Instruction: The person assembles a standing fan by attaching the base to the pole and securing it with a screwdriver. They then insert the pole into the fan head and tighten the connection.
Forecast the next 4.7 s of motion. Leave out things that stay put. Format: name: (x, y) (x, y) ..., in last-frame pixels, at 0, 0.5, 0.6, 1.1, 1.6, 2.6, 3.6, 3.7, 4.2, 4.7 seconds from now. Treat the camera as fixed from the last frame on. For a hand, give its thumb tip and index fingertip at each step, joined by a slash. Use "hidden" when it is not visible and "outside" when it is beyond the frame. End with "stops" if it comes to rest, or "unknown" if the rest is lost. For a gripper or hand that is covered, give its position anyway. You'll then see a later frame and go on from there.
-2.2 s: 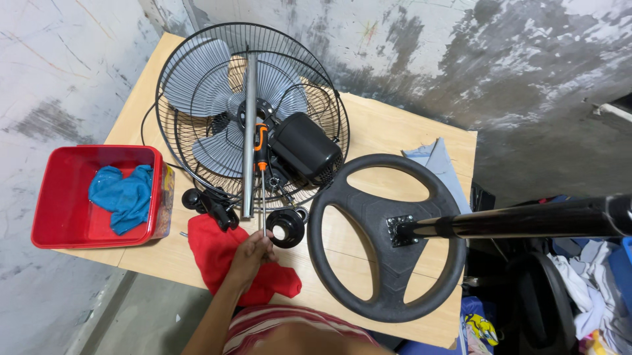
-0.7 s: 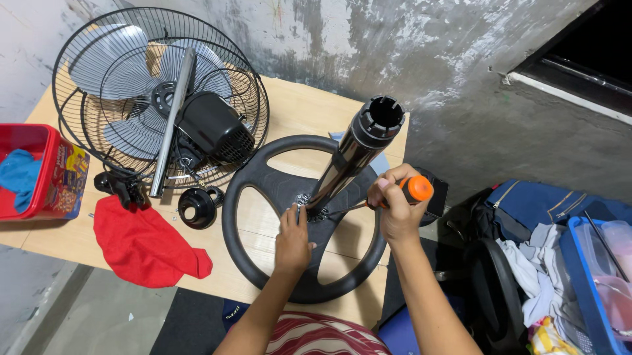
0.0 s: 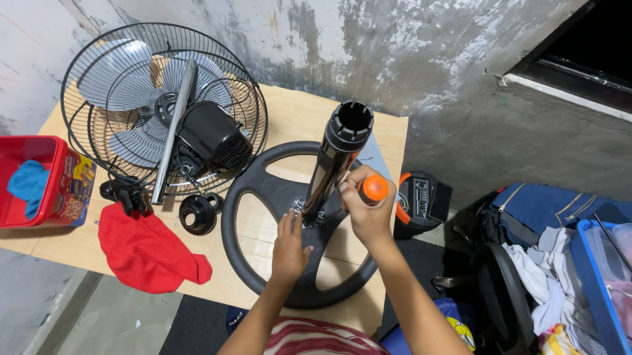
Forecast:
orange and black screwdriver: (359, 198) (382, 199) (393, 194) (424, 199) (396, 196) (381, 192) (377, 192) (372, 193) (369, 192) (369, 187)
left hand: (310, 248)/(298, 212) (323, 231)/(296, 197) (336, 216)/(300, 179) (343, 192)/(336, 190) (337, 201)/(338, 172) (314, 241)/(309, 212) (323, 229)/(320, 219) (331, 222)/(326, 217) (334, 213)/(331, 209) (330, 213)/(330, 209)
right hand: (345, 184)/(349, 193) (381, 173)/(384, 181) (396, 168)/(399, 176) (432, 168)/(434, 179) (392, 169)/(398, 181) (378, 162)/(381, 174) (372, 165)/(378, 172) (363, 168)/(369, 176) (356, 172)/(363, 181) (354, 166)/(363, 175)

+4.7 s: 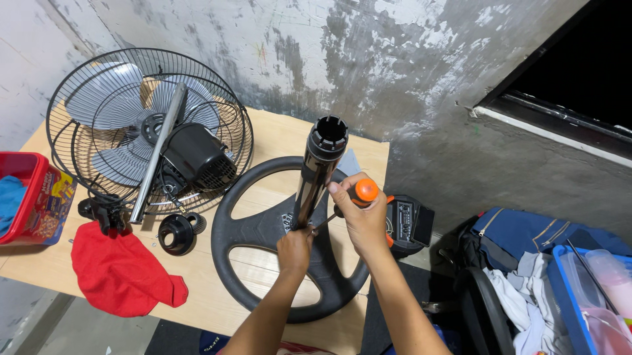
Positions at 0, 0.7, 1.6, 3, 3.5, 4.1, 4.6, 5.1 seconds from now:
orange and black screwdriver: (346, 206) (354, 206) (365, 210) (361, 202) (348, 198) (349, 198) (338, 198) (338, 202)
left hand: (313, 232)/(313, 229) (314, 234)/(312, 228) (315, 240)/(315, 227) (314, 246)/(314, 226) (312, 247)/(314, 225) (319, 233)/(318, 219) (316, 229)/(319, 221) (322, 226)/(321, 218)
right hand: (332, 186)/(341, 194) (344, 181)/(350, 191) (363, 180)/(369, 190) (365, 170)/(373, 176) (340, 175)/(347, 179) (339, 200)/(350, 194) (328, 208)/(344, 176) (341, 198)/(345, 178)

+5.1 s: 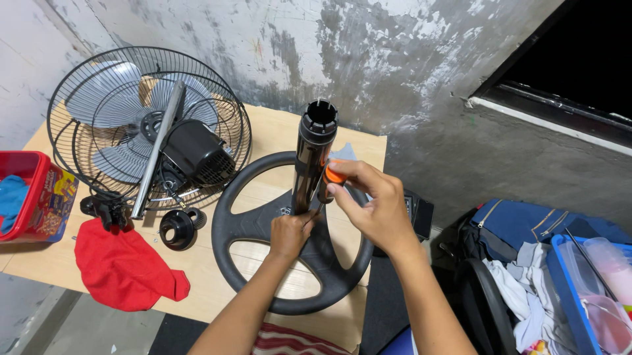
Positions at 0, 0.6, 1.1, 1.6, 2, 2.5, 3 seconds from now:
orange and black screwdriver: (328, 190) (328, 192) (329, 196) (331, 197) (337, 202) (348, 212) (348, 201)
right hand: (331, 187)/(334, 167) (327, 191)/(334, 172) (326, 190)/(337, 176) (337, 191)/(344, 182) (327, 190)/(354, 185) (343, 195)/(341, 173) (345, 195)/(362, 183)

